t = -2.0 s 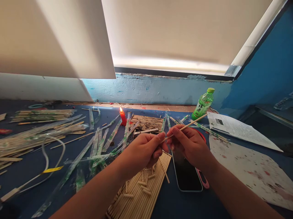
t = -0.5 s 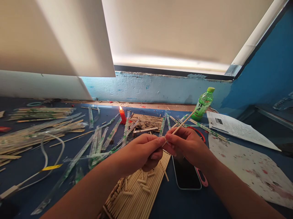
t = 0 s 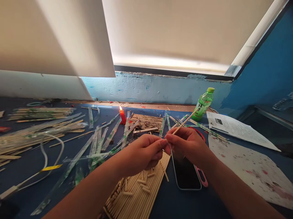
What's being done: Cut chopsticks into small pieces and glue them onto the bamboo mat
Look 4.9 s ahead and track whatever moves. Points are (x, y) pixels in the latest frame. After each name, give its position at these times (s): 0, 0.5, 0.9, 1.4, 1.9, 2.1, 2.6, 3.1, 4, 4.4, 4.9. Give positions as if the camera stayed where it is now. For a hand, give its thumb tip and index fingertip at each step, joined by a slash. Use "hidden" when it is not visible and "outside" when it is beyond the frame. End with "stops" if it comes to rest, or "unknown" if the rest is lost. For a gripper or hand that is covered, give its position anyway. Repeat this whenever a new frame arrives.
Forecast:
wooden chopstick: (182, 125) (182, 118) (174, 109) (173, 107) (176, 111) (178, 112) (176, 115) (172, 115) (172, 116) (170, 116) (173, 117)
red and yellow scissors: (199, 133) (187, 132) (189, 125) (177, 145) (177, 147) (177, 147) (172, 150) stops
left hand: (168, 139)/(169, 154) (165, 137)/(166, 148) (159, 130)/(161, 141) (157, 130)/(157, 140) (158, 131)/(159, 141) (156, 133)/(158, 141) (151, 136)/(155, 140) (156, 127)/(158, 139) (160, 130)/(160, 139) (160, 129)/(157, 141) (159, 133)/(158, 143)
right hand: (168, 134)/(167, 140) (187, 133)/(188, 129) (187, 130)/(187, 119) (170, 156)/(164, 133) (170, 158)/(161, 134) (169, 157)/(161, 133) (167, 152)/(161, 143) (165, 152)/(164, 147) (164, 153)/(159, 147) (160, 152)/(161, 148) (164, 152)/(161, 149)

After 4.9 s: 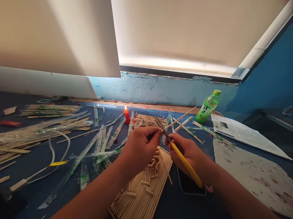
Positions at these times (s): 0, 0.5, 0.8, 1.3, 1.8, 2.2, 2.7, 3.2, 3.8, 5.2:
wooden chopstick: (179, 119) (177, 118) (177, 118) (179, 119) (178, 118) (179, 120) (177, 121) (179, 121) (177, 121) (176, 127)
red and yellow scissors: (178, 152) (178, 149) (177, 150) (178, 152) (177, 150) (177, 151) (177, 152) (177, 152) (180, 153) (205, 136)
left hand: (164, 134)/(163, 144) (161, 127)/(163, 133) (160, 126)/(162, 132) (165, 130)/(164, 135) (164, 129)/(163, 134) (165, 131)/(163, 137) (164, 132)/(163, 138) (164, 133)/(163, 136) (163, 135)/(165, 136) (163, 135)/(164, 139)
right hand: (169, 154)/(166, 151) (171, 152)/(167, 147) (169, 152)/(165, 146) (167, 152)/(168, 150) (167, 151)/(168, 149) (165, 152)/(166, 149) (168, 151)/(168, 150) (164, 151)/(168, 150) (169, 152)/(169, 152) (183, 129)/(182, 122)

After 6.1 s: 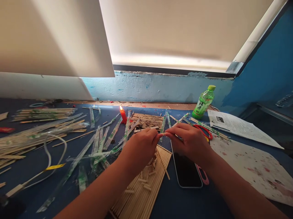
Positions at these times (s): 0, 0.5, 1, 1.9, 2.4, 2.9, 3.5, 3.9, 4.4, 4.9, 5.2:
wooden chopstick: (167, 134) (170, 129) (168, 133) (165, 149) (177, 135) (241, 138) (233, 156) (232, 157) (236, 144) (173, 132) (171, 139)
short chopstick piece: hidden (159, 137) (154, 157) (157, 146) hidden hidden hidden hidden hidden (163, 147) (163, 160)
left hand: (160, 135)/(154, 145) (161, 137)/(154, 151) (157, 159)/(145, 172) (162, 140)/(165, 149) (159, 133)/(159, 139) outside/(229, 203) outside/(227, 198) (237, 210)/(225, 202) (236, 186)/(230, 196) (169, 141)/(167, 151) (169, 153)/(170, 162)
right hand: (168, 135)/(166, 133) (170, 132)/(167, 132) (168, 136)/(166, 137) (165, 146)/(159, 145) (179, 130)/(173, 131) (230, 139)/(224, 151) (228, 157)/(229, 169) (230, 156)/(232, 168) (224, 147)/(214, 160) (167, 130)/(168, 141) (165, 138)/(167, 148)

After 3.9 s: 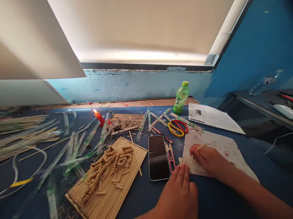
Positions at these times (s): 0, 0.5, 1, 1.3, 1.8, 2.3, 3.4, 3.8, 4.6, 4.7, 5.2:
wooden chopstick: (198, 148) (191, 142) (139, 136) (138, 142) (137, 143) (136, 144) (123, 141) (123, 138) (125, 135) stops
short chopstick piece: hidden hidden (128, 151) (129, 163) (129, 166) (128, 164) (122, 160) hidden hidden hidden hidden
left hand: (196, 193)/(190, 187) (178, 181)/(177, 188) (132, 145)/(133, 154) (133, 156)/(136, 163) (134, 162)/(137, 166) (131, 167)/(135, 168) (126, 156)/(133, 155) (127, 161)/(130, 156) (127, 157)/(128, 150) (127, 156)/(128, 149) (127, 154)/(127, 145)
right hand: (196, 148)/(198, 158) (179, 146)/(175, 157) (132, 135)/(135, 143) (132, 141)/(136, 150) (130, 147)/(133, 155) (129, 147)/(130, 153) (127, 165)/(118, 151) (127, 165)/(121, 158) (141, 143)/(138, 129) (159, 128)/(159, 122) (174, 129)/(176, 121)

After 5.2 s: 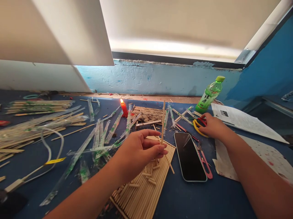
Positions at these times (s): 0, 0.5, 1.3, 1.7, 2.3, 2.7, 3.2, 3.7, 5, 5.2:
wooden chopstick: (163, 123) (157, 110) (167, 115) (167, 116) (169, 118) (168, 120) (171, 115) (172, 116) (177, 118) (175, 118)
red and yellow scissors: (200, 125) (187, 130) (170, 153) (166, 155) (166, 157) (169, 158) (174, 151) (175, 152) stops
left hand: (171, 145)/(163, 136) (158, 134)/(144, 113) (158, 137)/(142, 110) (155, 138)/(143, 108) (155, 139)/(145, 109) (156, 141)/(148, 113) (161, 130)/(161, 136) (161, 132)/(160, 140) (163, 133)/(162, 138) (162, 131)/(160, 137)
right hand: (200, 127)/(201, 119) (185, 142)/(178, 120) (178, 162)/(164, 137) (169, 164)/(163, 139) (166, 164)/(163, 140) (174, 166)/(163, 143) (170, 164)/(161, 147) (171, 163)/(162, 144) (168, 157)/(168, 155) (165, 155)/(167, 152)

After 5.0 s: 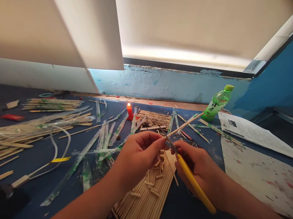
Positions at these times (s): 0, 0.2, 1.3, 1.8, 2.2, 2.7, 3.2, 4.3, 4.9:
wooden chopstick: (185, 125) (183, 126) (183, 130) (184, 127) (185, 130) (183, 130) (183, 125) (179, 123) (177, 141)
red and yellow scissors: (185, 167) (184, 166) (185, 168) (184, 166) (184, 168) (186, 170) (184, 166) (207, 137) (221, 132)
left hand: (170, 140)/(168, 146) (169, 138)/(166, 144) (163, 145)/(166, 143) (170, 141)/(168, 144) (168, 144)/(169, 144) (167, 148)/(169, 146) (170, 142)/(168, 146) (168, 139)/(165, 143) (167, 145)/(170, 145)
right hand: (173, 167)/(174, 164) (170, 165)/(172, 161) (168, 164)/(171, 165) (170, 163)/(174, 161) (167, 166)/(170, 163) (171, 165)/(176, 171) (172, 166)/(170, 152) (204, 133)/(207, 125) (185, 142)/(178, 141)

